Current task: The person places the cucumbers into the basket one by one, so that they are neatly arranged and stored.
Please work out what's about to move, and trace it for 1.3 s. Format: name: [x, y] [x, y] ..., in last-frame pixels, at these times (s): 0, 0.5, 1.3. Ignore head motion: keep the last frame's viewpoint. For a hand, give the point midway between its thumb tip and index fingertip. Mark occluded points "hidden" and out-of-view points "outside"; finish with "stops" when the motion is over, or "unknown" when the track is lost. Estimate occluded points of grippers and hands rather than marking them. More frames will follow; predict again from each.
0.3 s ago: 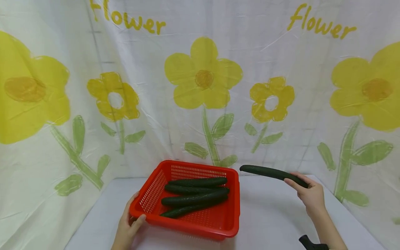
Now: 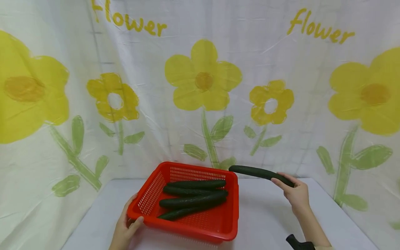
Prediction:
dark green cucumber: [261, 174] [234, 166] [202, 149]
right hand: [272, 175] [244, 166] [214, 149]

